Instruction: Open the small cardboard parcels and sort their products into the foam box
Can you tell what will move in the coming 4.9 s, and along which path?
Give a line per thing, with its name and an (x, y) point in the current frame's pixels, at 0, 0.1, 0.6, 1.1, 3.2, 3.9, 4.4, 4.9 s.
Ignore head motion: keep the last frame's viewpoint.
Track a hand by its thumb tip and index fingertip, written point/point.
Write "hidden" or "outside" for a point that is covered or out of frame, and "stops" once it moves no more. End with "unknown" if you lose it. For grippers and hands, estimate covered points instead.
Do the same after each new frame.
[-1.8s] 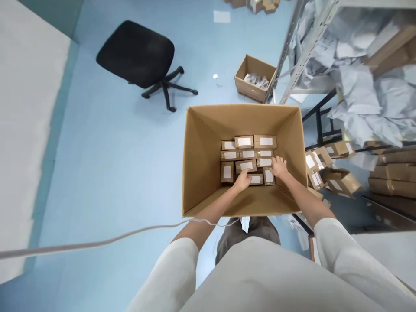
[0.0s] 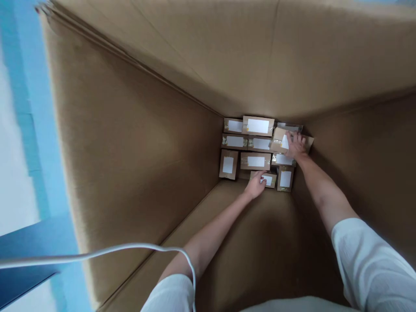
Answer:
wide cardboard parcel with white label: (291, 141) (289, 147) (292, 172) outside outside outside outside outside
left hand: (265, 180)/(268, 172) (263, 179)/(267, 171) (248, 191)/(253, 180) outside outside outside unknown
right hand: (283, 153)/(288, 131) (282, 157)/(286, 137) (282, 185)/(294, 158) unknown

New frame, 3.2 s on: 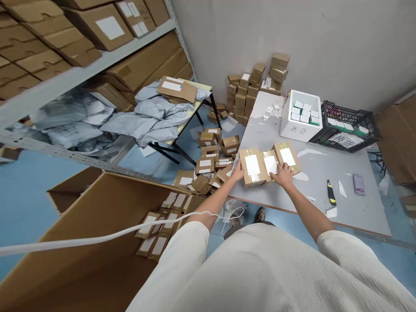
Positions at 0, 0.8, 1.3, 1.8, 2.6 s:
wide cardboard parcel with white label: (252, 166) (264, 154) (253, 154) (248, 152) (252, 151)
small taped cardboard parcel with white label: (270, 165) (270, 165) (270, 165) (270, 165) (283, 162)
left hand: (250, 166)/(243, 156) (257, 155)/(256, 151) unknown
right hand: (271, 172)/(277, 166) (270, 165)/(272, 158) (254, 172)/(256, 163) (252, 170)/(255, 160) (295, 169)/(293, 163)

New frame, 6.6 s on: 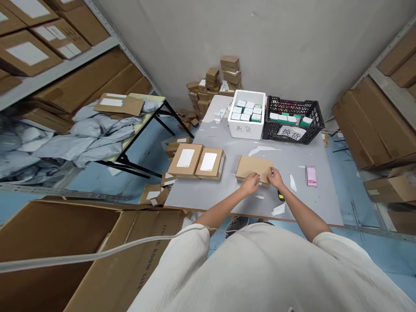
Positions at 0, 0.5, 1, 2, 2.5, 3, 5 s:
long cardboard parcel with shiny yellow tape: (254, 169) (258, 173) (256, 174) (256, 176) (256, 179) (255, 173) (260, 170)
left hand: (258, 184)/(261, 178) (244, 178)/(241, 167) (248, 170)/(240, 159) (241, 176)/(241, 171) (243, 174)/(239, 168) (243, 169)/(239, 164) unknown

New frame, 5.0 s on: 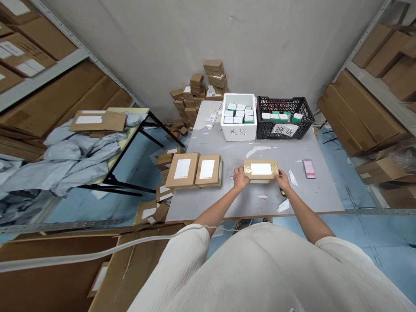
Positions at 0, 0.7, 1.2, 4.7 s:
long cardboard parcel with shiny yellow tape: (261, 170) (254, 170) (243, 169) (255, 174)
right hand: (274, 173)/(275, 169) (273, 170)/(270, 168) (252, 170)/(260, 165) (274, 178)/(274, 173)

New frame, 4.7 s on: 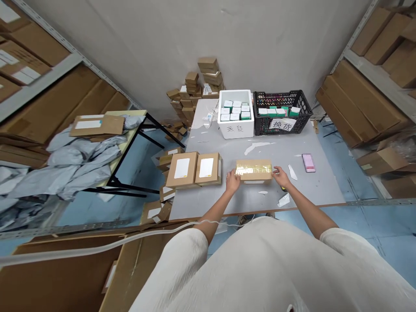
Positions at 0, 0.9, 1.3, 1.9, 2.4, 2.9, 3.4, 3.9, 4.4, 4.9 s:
black and yellow utility knife: (283, 187) (285, 173) (291, 169) (249, 168) (226, 175) (228, 174) (227, 174) (233, 174) (257, 169) (280, 169)
left hand: (239, 175)/(236, 168) (252, 186)/(254, 173) (251, 187)/(254, 173) (245, 187)/(249, 175) (243, 189)/(247, 176) (243, 189)/(247, 178) (243, 189)/(247, 178) (241, 189)/(247, 178) (245, 186)/(248, 176) (247, 185)/(250, 176)
right hand: (272, 174)/(273, 168) (280, 182)/(282, 178) (286, 171)/(288, 168) (261, 169)/(258, 165) (247, 172)/(246, 171) (248, 172)/(247, 171) (245, 171)/(246, 171) (250, 171)/(250, 171) (266, 169)/(264, 170) (285, 168)/(283, 169)

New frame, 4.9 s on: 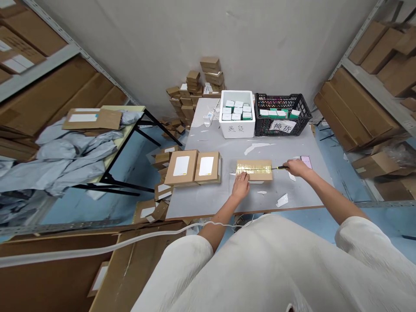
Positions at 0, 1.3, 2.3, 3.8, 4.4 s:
black and yellow utility knife: (283, 167) (283, 169) (288, 175) (282, 172) (283, 169)
left hand: (248, 183)/(251, 175) (262, 181)/(265, 172) (262, 179)/(265, 169) (262, 169)/(265, 160) (261, 169)/(265, 160)
right hand: (286, 168)/(283, 169) (287, 170)/(283, 169) (287, 175)/(287, 178) (283, 175)/(280, 170) (286, 172)/(283, 168)

